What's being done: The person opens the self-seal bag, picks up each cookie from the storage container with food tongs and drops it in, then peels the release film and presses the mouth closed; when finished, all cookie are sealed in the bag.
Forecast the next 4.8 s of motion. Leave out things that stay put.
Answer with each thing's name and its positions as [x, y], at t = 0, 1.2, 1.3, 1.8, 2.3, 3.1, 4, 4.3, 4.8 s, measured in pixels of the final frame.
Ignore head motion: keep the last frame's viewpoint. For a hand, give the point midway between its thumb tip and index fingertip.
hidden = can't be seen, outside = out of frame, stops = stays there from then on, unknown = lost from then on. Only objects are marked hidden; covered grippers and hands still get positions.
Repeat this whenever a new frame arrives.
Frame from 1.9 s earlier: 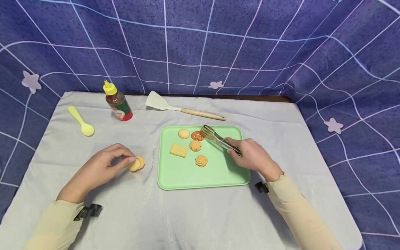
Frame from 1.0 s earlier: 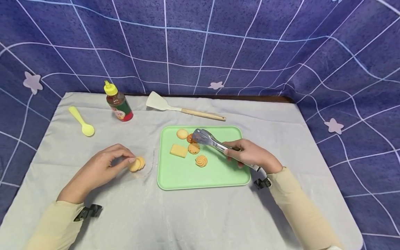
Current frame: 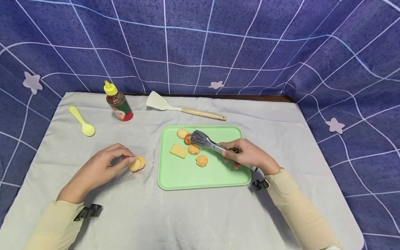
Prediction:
metal food tongs: [221, 149] [178, 165] [178, 165] [169, 172] [156, 171] [182, 163] [221, 149] [223, 148] [229, 145]
clear self-seal bag: [134, 163] [132, 164] [132, 164] [126, 164] [119, 166] [132, 165] stops
brown pretzel cookie: [189, 140] [147, 163] [147, 163] [136, 168] [123, 171] stops
chocolate chip cookie: [194, 149] [194, 149] [194, 149] [194, 149] [194, 149] [194, 149] [194, 149] [195, 145] [198, 139]
right hand: [217, 149] [175, 167] [175, 166] [163, 172] [151, 172] [182, 167] [219, 151] [221, 148] [227, 146]

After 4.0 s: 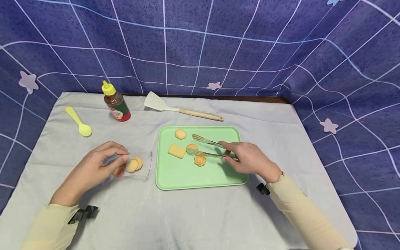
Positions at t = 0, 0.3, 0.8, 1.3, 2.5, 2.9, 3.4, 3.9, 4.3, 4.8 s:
metal food tongs: [219, 149] [220, 148] [227, 145] [221, 145] [206, 154] [179, 164] [161, 166] [153, 164] [183, 162] [225, 164]
chocolate chip cookie: [192, 149] [194, 145] [196, 139] [196, 138] [179, 149] [149, 161] [135, 165] [126, 165] stops
right hand: [216, 151] [219, 148] [224, 146] [218, 145] [204, 155] [176, 164] [161, 166] [154, 165] [181, 162] [221, 164]

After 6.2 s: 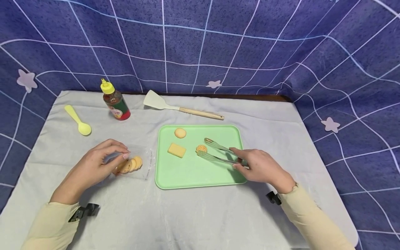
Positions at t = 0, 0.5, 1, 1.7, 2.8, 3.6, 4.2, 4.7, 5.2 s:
metal food tongs: [230, 157] [228, 157] [207, 160] [159, 165] [203, 141] [210, 143] [207, 140] [206, 141] [199, 144]
swirl cookie: [201, 149] [201, 150] [178, 155] [128, 166] [116, 172] stops
pale round cookie: [180, 133] [180, 133] [180, 133] [180, 133] [180, 133] [180, 133] [181, 133] [182, 134] [172, 140]
right hand: [227, 158] [227, 158] [206, 161] [160, 165] [200, 141] [207, 144] [203, 140] [202, 141] [197, 145]

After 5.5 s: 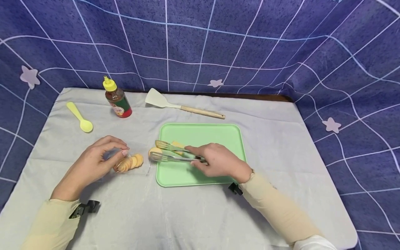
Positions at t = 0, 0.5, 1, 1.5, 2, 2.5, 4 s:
metal food tongs: [184, 156] [162, 162] [159, 161] [190, 152] [209, 152] [210, 148] [200, 155]
pale round cookie: [155, 153] [134, 163] [129, 162] stops
rectangular yellow cracker: [177, 147] [177, 147] [177, 147] [177, 147] [177, 147] [177, 146] [166, 152]
right hand: [184, 155] [163, 161] [161, 161] [188, 153] [205, 152] [207, 149] [200, 158]

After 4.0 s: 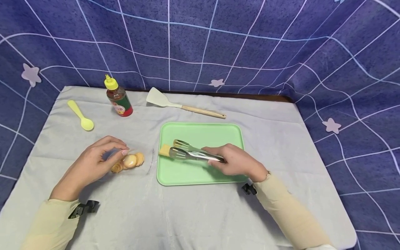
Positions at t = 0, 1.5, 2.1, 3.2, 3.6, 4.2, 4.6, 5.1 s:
metal food tongs: [201, 154] [185, 155] [262, 149] [262, 156] [262, 160] stops
rectangular yellow cracker: [167, 151] [128, 161] stops
left hand: [122, 153] [122, 152] [126, 151] [127, 151] [124, 152] [128, 143] [146, 141] [143, 145]
right hand: [201, 157] [184, 155] [257, 146] [242, 144] [161, 166] [134, 176] [133, 178] [148, 152]

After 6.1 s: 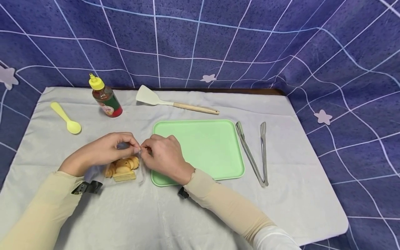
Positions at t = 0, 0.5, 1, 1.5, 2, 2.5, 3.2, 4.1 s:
clear self-seal bag: [123, 167] [123, 168] [123, 168] [125, 163] [127, 162] [128, 162] [124, 161] [138, 119]
swirl cookie: [109, 171] [110, 170] [109, 170] [111, 169] [115, 170] [115, 170] [113, 170] [159, 136]
rectangular yellow cracker: [124, 176] [125, 177] [125, 176] [128, 172] [132, 170] [132, 170] [128, 169] [141, 133]
thin clear release film strip: hidden hidden [141, 161] [157, 179] [182, 204] [195, 199] stops
left hand: [135, 150] [135, 151] [133, 151] [126, 140] [127, 137] [127, 139] [123, 139] [105, 91]
right hand: [139, 148] [140, 150] [146, 152] [168, 184] [199, 215] [185, 182] [135, 170] [158, 113]

